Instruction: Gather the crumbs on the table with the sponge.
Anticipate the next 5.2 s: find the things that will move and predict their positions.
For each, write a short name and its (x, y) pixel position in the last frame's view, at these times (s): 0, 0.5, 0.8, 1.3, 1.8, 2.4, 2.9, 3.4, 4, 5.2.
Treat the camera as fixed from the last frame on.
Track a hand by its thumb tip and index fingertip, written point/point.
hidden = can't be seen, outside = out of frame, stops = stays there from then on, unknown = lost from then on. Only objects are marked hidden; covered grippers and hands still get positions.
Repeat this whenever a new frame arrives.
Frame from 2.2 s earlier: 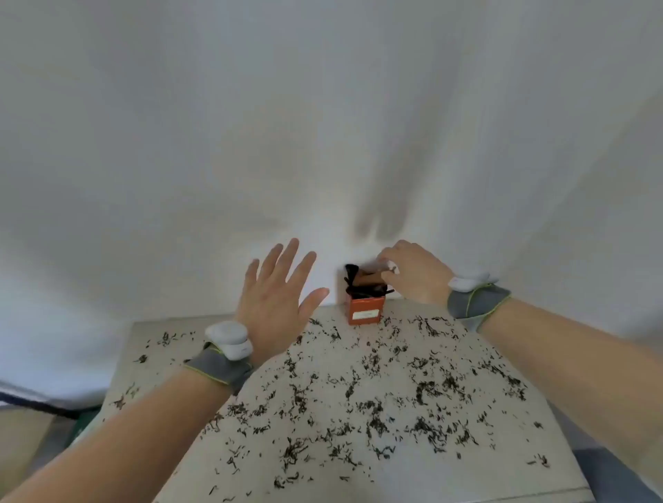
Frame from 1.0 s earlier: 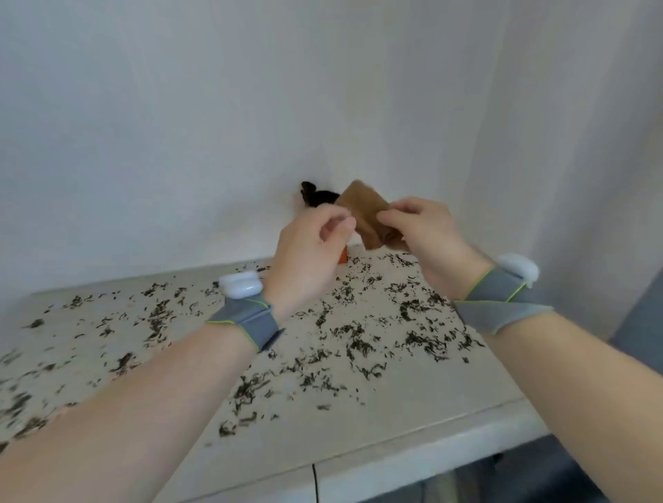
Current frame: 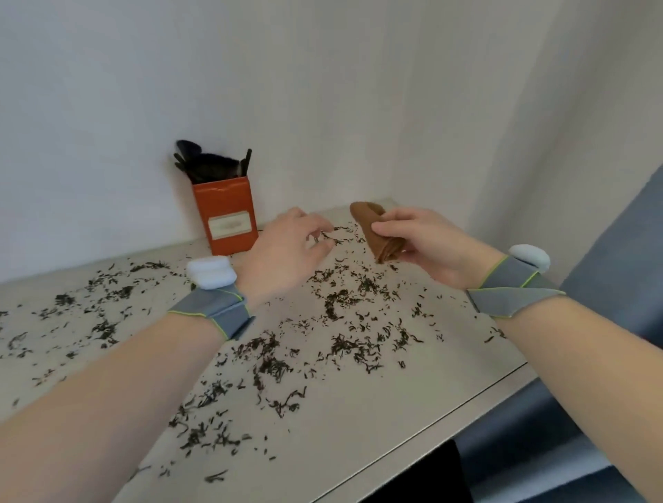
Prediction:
brown folded sponge: (377, 231) (395, 193) (385, 194) (357, 207) (400, 201) (359, 214) (401, 223) (379, 215) (404, 237) (397, 250)
dark tea-leaf crumbs: (347, 306) (347, 306) (347, 306) (364, 281) stops
left hand: (333, 237)/(334, 228) (346, 282)/(338, 262) (339, 284)/(332, 263) (338, 281)/(330, 262) (340, 285)/(334, 263) (343, 293)/(334, 268) (346, 294)/(337, 270) (348, 296)/(340, 272) (348, 306)/(341, 274) (350, 307)/(344, 275)
right hand: (375, 227)/(372, 230) (402, 205)/(405, 209) (401, 204)/(394, 200) (370, 218)/(368, 220) (414, 211)/(410, 213) (372, 222)/(365, 221) (412, 230)/(409, 233) (390, 226)/(382, 220) (414, 246)/(411, 242) (406, 261)/(401, 256)

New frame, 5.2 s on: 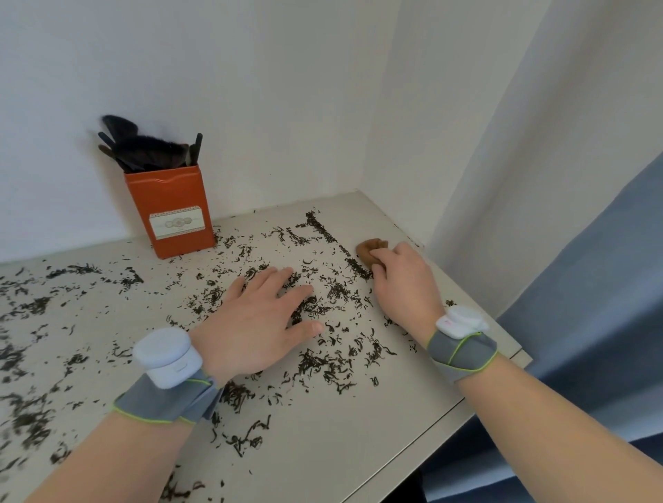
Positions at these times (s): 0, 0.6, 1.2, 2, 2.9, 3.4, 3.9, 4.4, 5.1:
brown folded sponge: (370, 252) (424, 264) (420, 255) (391, 279) (409, 306) (437, 267) (372, 280) (389, 248) (335, 268)
dark tea-leaf crumbs: (340, 290) (346, 293) (346, 293) (355, 295) (356, 298) (356, 299) (347, 296) (340, 296) (328, 294)
left hand: (321, 319)/(313, 281) (331, 324)/(321, 282) (336, 329)/(329, 285) (344, 336)/(334, 291) (342, 336)/(333, 293) (337, 330)/(329, 290) (334, 327)/(323, 287) (318, 312)/(307, 276) (317, 312)/(305, 274)
right hand: (380, 263)/(373, 257) (434, 273)/(427, 267) (430, 266)/(418, 256) (404, 290)/(394, 277) (414, 319)/(409, 304) (444, 280)/(435, 268) (381, 294)/(374, 281) (398, 259)/(388, 248) (345, 275)/(336, 265)

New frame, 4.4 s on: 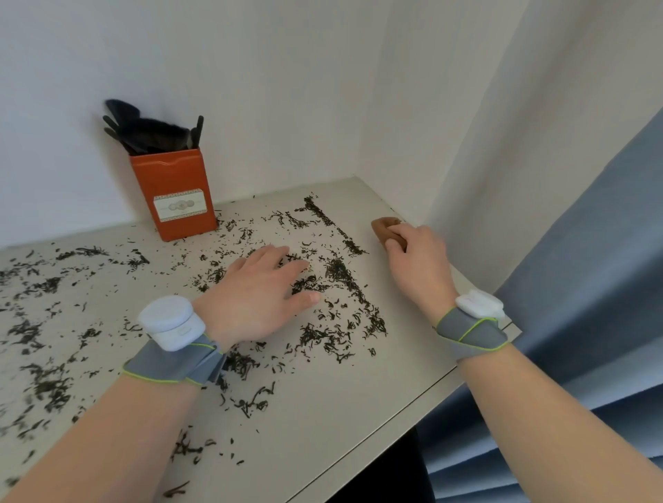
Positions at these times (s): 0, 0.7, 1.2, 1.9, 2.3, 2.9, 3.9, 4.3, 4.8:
brown folded sponge: (386, 230) (335, 250) (361, 221) (332, 225) (343, 212) (320, 202) (276, 220) (264, 195) (236, 218)
dark tea-leaf crumbs: (340, 275) (328, 274) (329, 276) (329, 276) (330, 278) (323, 276) (317, 269) (302, 268) (296, 296)
left hand: (319, 290)/(307, 257) (318, 290)/(305, 256) (313, 287)/(301, 255) (308, 286)/(296, 256) (306, 286)/(294, 257) (289, 277)/(275, 252) (277, 259)/(263, 234) (261, 257)/(269, 234) (227, 302)/(218, 268)
right hand: (395, 240)/(385, 230) (344, 256)/(335, 247) (370, 229)/(365, 218) (344, 232)/(332, 224) (355, 221)/(344, 211) (335, 209)/(321, 200) (296, 221)/(277, 213) (280, 200)/(263, 191) (253, 220)/(235, 213)

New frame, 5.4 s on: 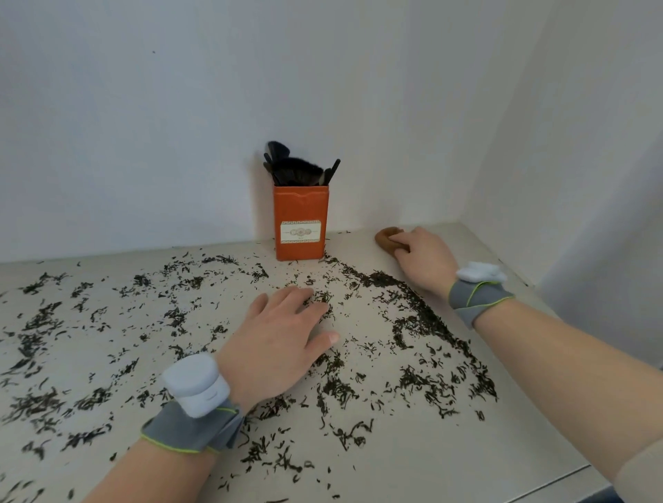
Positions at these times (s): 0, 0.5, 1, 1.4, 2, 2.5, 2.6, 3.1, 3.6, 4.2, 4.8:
brown folded sponge: (390, 240) (384, 247) (404, 267) (394, 267) (410, 283) (438, 271) (458, 277) (406, 302) (468, 300) (403, 324) (492, 342)
dark tea-leaf crumbs: (427, 317) (427, 317) (416, 324) (406, 322) (404, 321) (387, 329) (387, 329) (386, 329) (386, 333) (380, 337) (381, 341)
right hand: (401, 248)/(387, 238) (397, 256)/(379, 247) (413, 274)/(401, 267) (405, 276)/(391, 261) (413, 290)/(405, 288) (444, 277)/(434, 257) (464, 286)/(454, 268) (410, 311)/(398, 301) (474, 309)/(460, 291) (411, 336)/(399, 330) (496, 355)/(485, 343)

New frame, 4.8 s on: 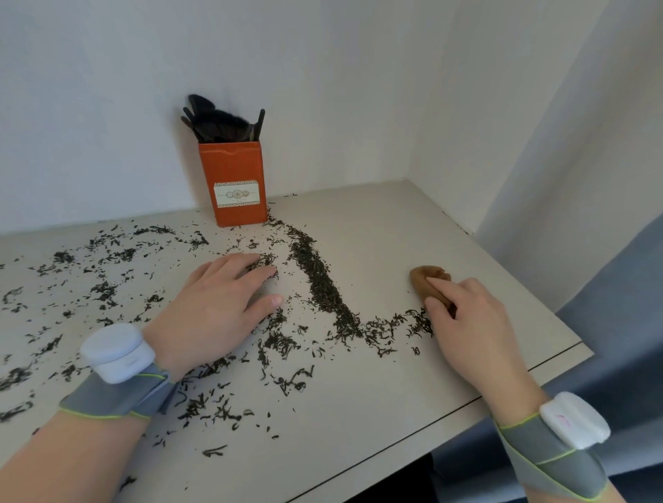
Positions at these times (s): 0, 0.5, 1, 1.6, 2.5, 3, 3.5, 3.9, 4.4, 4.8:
brown folded sponge: (429, 284) (358, 289) (433, 308) (345, 318) (316, 300) (342, 249) (306, 264) (321, 222) (282, 252) (306, 206)
dark tea-leaf crumbs: (327, 296) (325, 305) (328, 308) (318, 310) (299, 319) (297, 318) (292, 316) stops
left hand: (280, 292)/(274, 262) (279, 293)/(274, 261) (280, 293)/(274, 262) (279, 285)/(274, 253) (245, 320)/(246, 288) (241, 317)/(244, 286) (239, 314)/(243, 284) stops
right hand: (432, 295)/(424, 287) (367, 301)/(356, 288) (431, 324)/(432, 300) (348, 331)/(341, 310) (319, 315)/(311, 291) (342, 262)/(342, 255) (316, 270)/(300, 257) (325, 233)/(322, 226) (294, 255)/(280, 241) (312, 213)/(306, 205)

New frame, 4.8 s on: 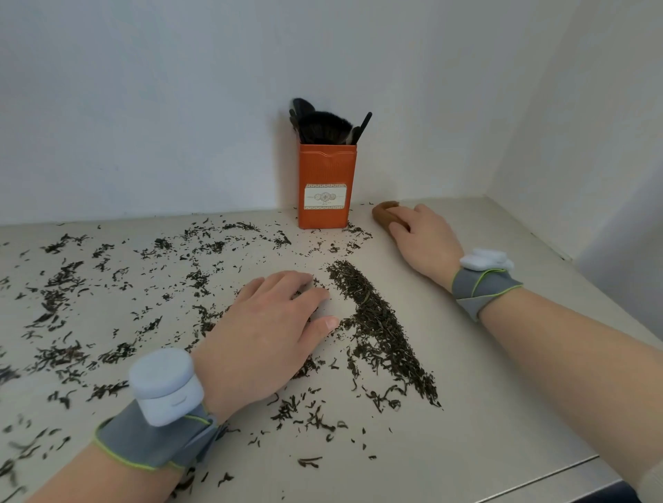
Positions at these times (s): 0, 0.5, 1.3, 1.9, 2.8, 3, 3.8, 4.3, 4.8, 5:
brown folded sponge: (386, 216) (356, 243) (364, 236) (362, 235) (366, 234) (365, 234) (370, 233) (373, 238) stops
orange box with black brushes: (326, 187) (326, 187) (326, 187) (328, 186) (349, 183) (350, 184) (412, 151) (453, 173) (450, 176) (455, 173)
left hand: (333, 314)/(328, 286) (332, 310)/(327, 281) (326, 176)/(281, 153) (340, 187)/(300, 161) (342, 171)/(320, 123) (343, 170)/(333, 148) (413, 126)/(404, 122) (459, 148)/(447, 149) (447, 148)/(440, 146) (431, 127)/(423, 126)
right hand: (393, 223)/(385, 215) (368, 249)/(352, 238) (373, 241)/(356, 229) (372, 241)/(355, 234) (375, 240)/(359, 230) (374, 239)/(357, 229) (380, 239)/(364, 233) (384, 242)/(370, 243) stops

